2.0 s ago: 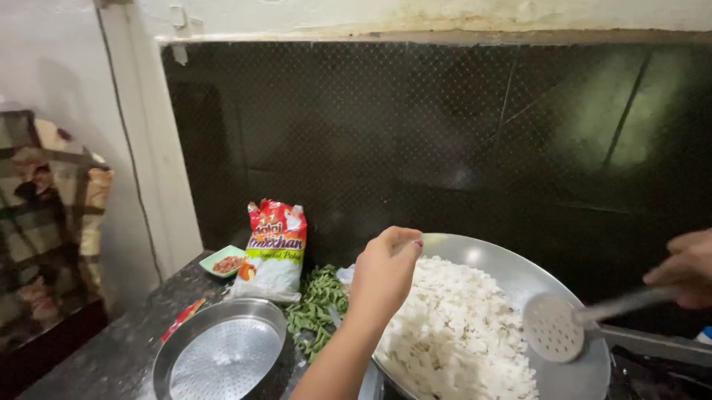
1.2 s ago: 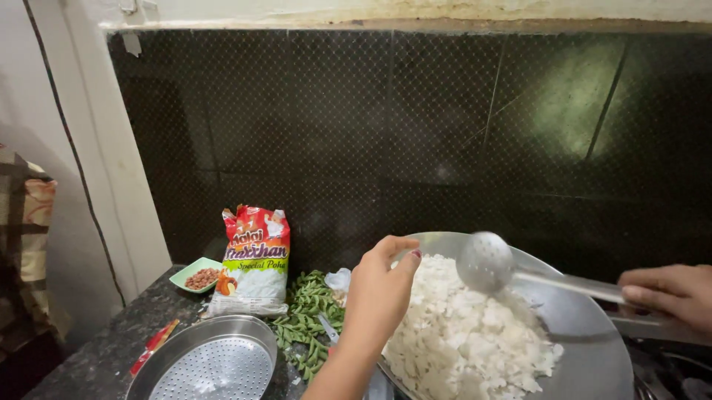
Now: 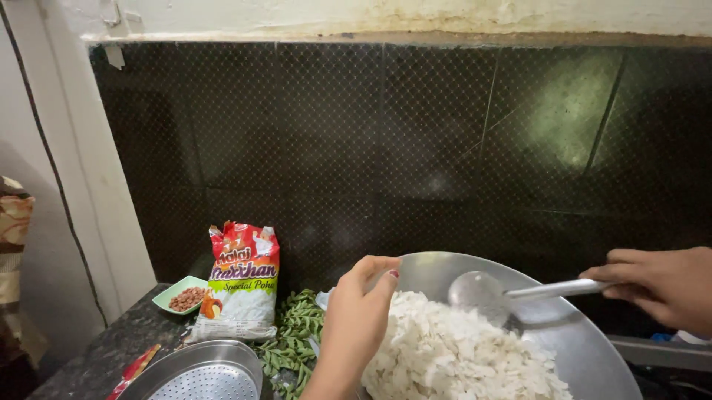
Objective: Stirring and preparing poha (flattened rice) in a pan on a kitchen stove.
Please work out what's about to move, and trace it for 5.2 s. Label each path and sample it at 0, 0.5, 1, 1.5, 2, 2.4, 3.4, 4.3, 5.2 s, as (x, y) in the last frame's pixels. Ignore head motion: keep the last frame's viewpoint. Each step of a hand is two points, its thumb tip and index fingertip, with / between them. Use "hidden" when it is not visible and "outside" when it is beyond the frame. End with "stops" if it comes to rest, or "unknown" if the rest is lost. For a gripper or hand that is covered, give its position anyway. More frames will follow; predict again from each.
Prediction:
steel slotted spoon: (534, 292) (520, 337) (541, 296) (597, 319) (505, 328) (537, 291) (463, 284) (455, 259) (508, 246)
left hand: (390, 274)/(396, 267) (406, 274)/(405, 262) (402, 276)/(402, 268) (406, 276)/(407, 267) (399, 279)/(402, 271) (399, 274)/(400, 264) (357, 269)/(370, 267) (352, 267)/(370, 281) (368, 268)/(383, 278)
right hand: (609, 296)/(590, 281) (550, 333)/(574, 343) (607, 294)/(630, 315) (678, 313)/(657, 306) (563, 327)/(577, 348) (602, 299)/(619, 320) (496, 249)/(490, 263) (485, 234)/(469, 244) (573, 219)/(527, 228)

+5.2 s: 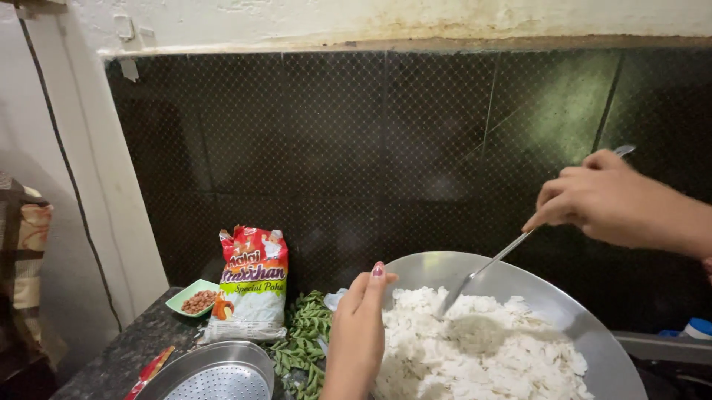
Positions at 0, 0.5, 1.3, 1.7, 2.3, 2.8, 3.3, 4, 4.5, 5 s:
steel slotted spoon: (512, 247) (539, 306) (566, 262) (607, 349) (539, 297) (512, 378) (540, 388) (549, 333) (574, 261) (552, 363)
left hand: (374, 270)/(389, 279) (372, 266)/(388, 281) (390, 271)/(403, 275) (388, 264)/(401, 274) (394, 271)/(406, 282) (397, 270)/(406, 289) (403, 275)/(406, 290) (404, 276)/(407, 282) (405, 277)/(408, 286) (394, 279)/(399, 292)
right hand: (576, 219)/(531, 229) (569, 302)/(562, 291) (632, 254)/(613, 238) (671, 342)/(650, 331) (627, 317)/(596, 303) outside/(561, 381) outside/(582, 390) (626, 352)/(607, 326) (670, 264)/(627, 244) (607, 360)/(601, 356)

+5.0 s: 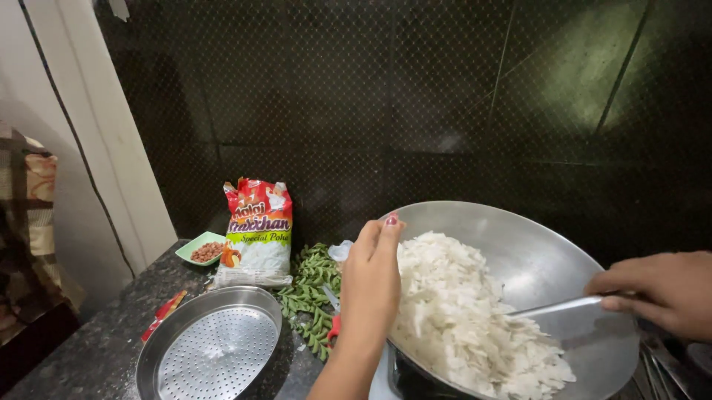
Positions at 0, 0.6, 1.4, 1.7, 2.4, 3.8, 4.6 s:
steel slotted spoon: (545, 309) (536, 274) (557, 247) (531, 275) (527, 263) (534, 265) (573, 266)
left hand: (391, 222)/(396, 237) (386, 221)/(394, 234) (385, 218)/(395, 227) (393, 221)/(400, 231) (433, 239)/(419, 237) (439, 244)/(439, 237) (442, 248)/(440, 241)
right hand: (598, 306)/(594, 302) (601, 280)/(616, 302) (633, 257)/(636, 265) (598, 284)/(600, 292) (607, 282)/(616, 259) (569, 254)/(549, 258) (611, 290)/(599, 281)

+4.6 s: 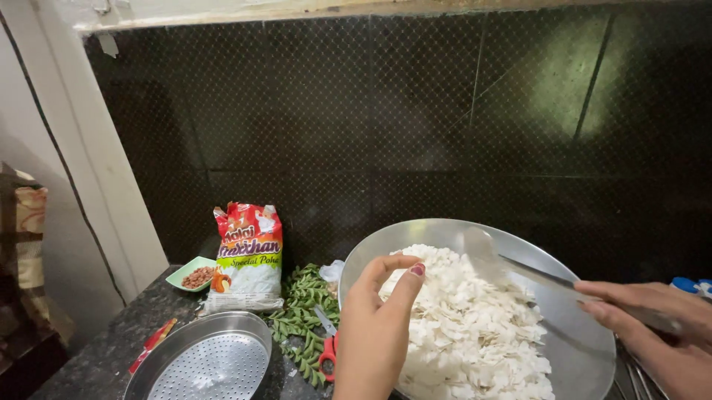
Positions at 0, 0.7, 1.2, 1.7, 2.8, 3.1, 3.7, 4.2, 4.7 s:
steel slotted spoon: (556, 283) (558, 294) (565, 299) (551, 260) (543, 270) (573, 259) (506, 316) (524, 280) (525, 225)
left hand: (417, 273)/(417, 264) (429, 273)/(428, 269) (459, 285)/(452, 278) (461, 313)/(443, 295) (401, 268)/(378, 262) (405, 262)/(386, 252) (399, 267)/(384, 257) (407, 268)/(394, 255) (411, 265)/(398, 255)
right hand: (594, 308)/(583, 298) (599, 294)/(588, 295) (617, 323)/(597, 288) (624, 270)/(600, 251) (608, 266)/(620, 283) (648, 253)/(618, 237) (568, 322)/(572, 332) (594, 293)/(590, 294) (606, 217)/(557, 207)

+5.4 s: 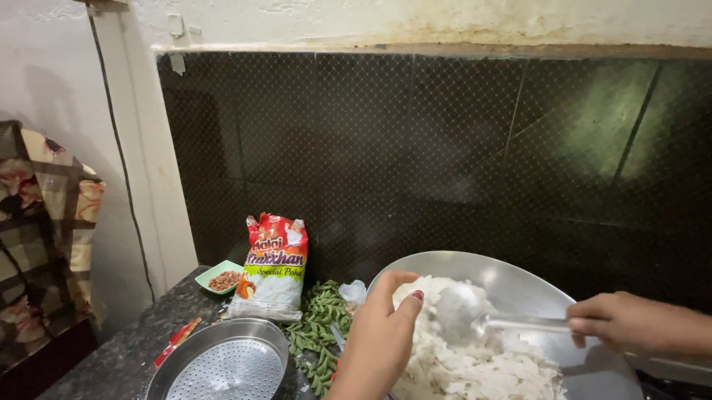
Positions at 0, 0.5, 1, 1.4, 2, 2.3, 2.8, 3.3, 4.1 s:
steel slotted spoon: (517, 323) (610, 307) (514, 335) (528, 309) (520, 398) (525, 380) (504, 318) (615, 298) (551, 301)
left hand: (416, 296)/(409, 281) (436, 300)/(415, 280) (435, 292)/(419, 280) (408, 270)/(405, 275) (415, 264)/(408, 272) (421, 267)/(416, 275) (417, 270)/(412, 273) (409, 266)/(406, 272) (397, 264)/(398, 270)
right hand: (574, 328)/(588, 344) (682, 304)/(664, 289) (570, 347)/(573, 361) (603, 335)/(578, 330) outside outside/(570, 386) (601, 343)/(542, 311) (694, 326)/(655, 284) (620, 332)/(608, 338)

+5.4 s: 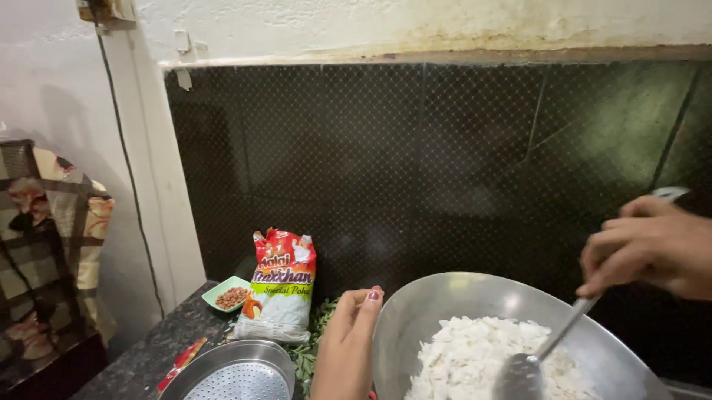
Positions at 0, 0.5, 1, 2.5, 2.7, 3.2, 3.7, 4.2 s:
steel slotted spoon: (570, 322) (555, 313) (586, 324) (547, 379) (540, 355) (637, 356) outside (571, 337)
left hand: (374, 291)/(379, 302) (398, 293)/(406, 301) (401, 291)/(404, 300) (416, 299)/(419, 295) (412, 298)/(416, 299) (436, 300)/(436, 294) (436, 295)/(438, 292) (416, 297)/(420, 296)
right hand: (613, 283)/(580, 298) (627, 289)/(578, 296) (629, 319)/(603, 309) (595, 399)/(591, 397) (620, 374)/(610, 384) outside/(698, 346) outside (654, 359)/(643, 370)

